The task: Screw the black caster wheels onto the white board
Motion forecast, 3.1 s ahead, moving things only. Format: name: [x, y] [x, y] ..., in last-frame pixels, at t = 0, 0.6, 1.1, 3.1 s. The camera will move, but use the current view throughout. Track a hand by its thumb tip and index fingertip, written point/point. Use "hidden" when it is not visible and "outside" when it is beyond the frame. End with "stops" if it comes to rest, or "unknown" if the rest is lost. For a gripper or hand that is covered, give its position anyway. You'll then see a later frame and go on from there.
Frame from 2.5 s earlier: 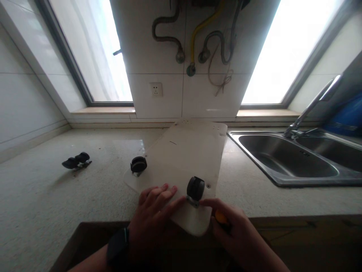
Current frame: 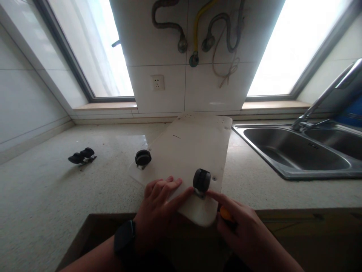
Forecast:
yellow and black screwdriver: [226, 215] [227, 214] [226, 216] [265, 189]
black caster wheel: [201, 181] [202, 181] [201, 181] [203, 171]
left hand: [187, 211]/[191, 188] [187, 212]/[191, 188] [188, 212]/[191, 190] [170, 199]/[178, 183]
right hand: [220, 217]/[204, 192] [222, 218]/[206, 196] [222, 219]/[202, 200] [288, 177]/[270, 179]

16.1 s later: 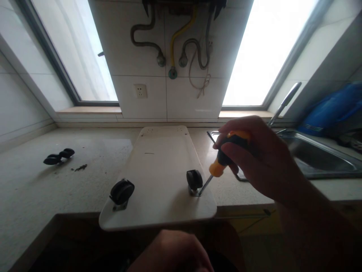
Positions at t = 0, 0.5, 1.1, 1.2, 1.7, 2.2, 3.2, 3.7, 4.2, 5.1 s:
white board: [162, 169] [162, 169] [161, 170] [161, 170] [161, 172] [161, 172] [160, 174] [159, 176] stops
yellow and black screwdriver: [220, 163] [216, 162] [215, 159] [215, 160] [218, 166] [219, 166] [213, 164] [209, 167] [212, 165] [217, 165]
black caster wheel: [195, 181] [195, 181] [195, 181] [195, 181] [195, 181] [195, 181] [195, 181] [195, 181] [195, 181] [197, 188]
left hand: [208, 265]/[205, 267] [202, 257]/[204, 265] [191, 220]/[201, 232] [192, 220]/[201, 235] [190, 223]/[203, 243] [193, 237]/[206, 238] [200, 252]/[208, 227] [200, 254]/[210, 234] unknown
right hand: [222, 146]/[223, 134] [212, 152]/[208, 125] [222, 143]/[204, 117] [219, 145]/[204, 120] [218, 151]/[207, 129] [212, 147]/[217, 135] [204, 146]/[212, 133] [207, 151]/[197, 131] [213, 150]/[199, 129] [201, 150]/[227, 136]

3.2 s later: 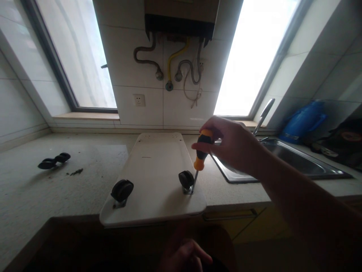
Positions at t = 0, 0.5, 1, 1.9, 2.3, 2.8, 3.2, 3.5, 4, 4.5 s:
right hand: [193, 146]/[200, 137] [195, 148]/[188, 135] [200, 148]/[190, 133] [192, 149]/[210, 139] [196, 150]/[198, 137] [199, 145]/[199, 137] [203, 142]/[193, 132] [194, 150]/[208, 140] [197, 149]/[197, 138] [198, 148]/[192, 135]

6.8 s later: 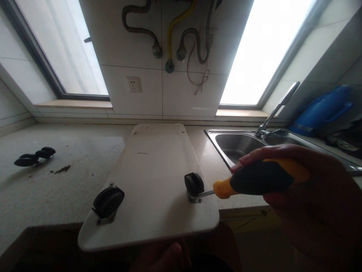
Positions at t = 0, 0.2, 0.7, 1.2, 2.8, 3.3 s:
white board: hidden hidden hidden [155, 175] [163, 172] [163, 172]
yellow and black screwdriver: [235, 185] [230, 182] [218, 175] [201, 167] [201, 148] [202, 151]

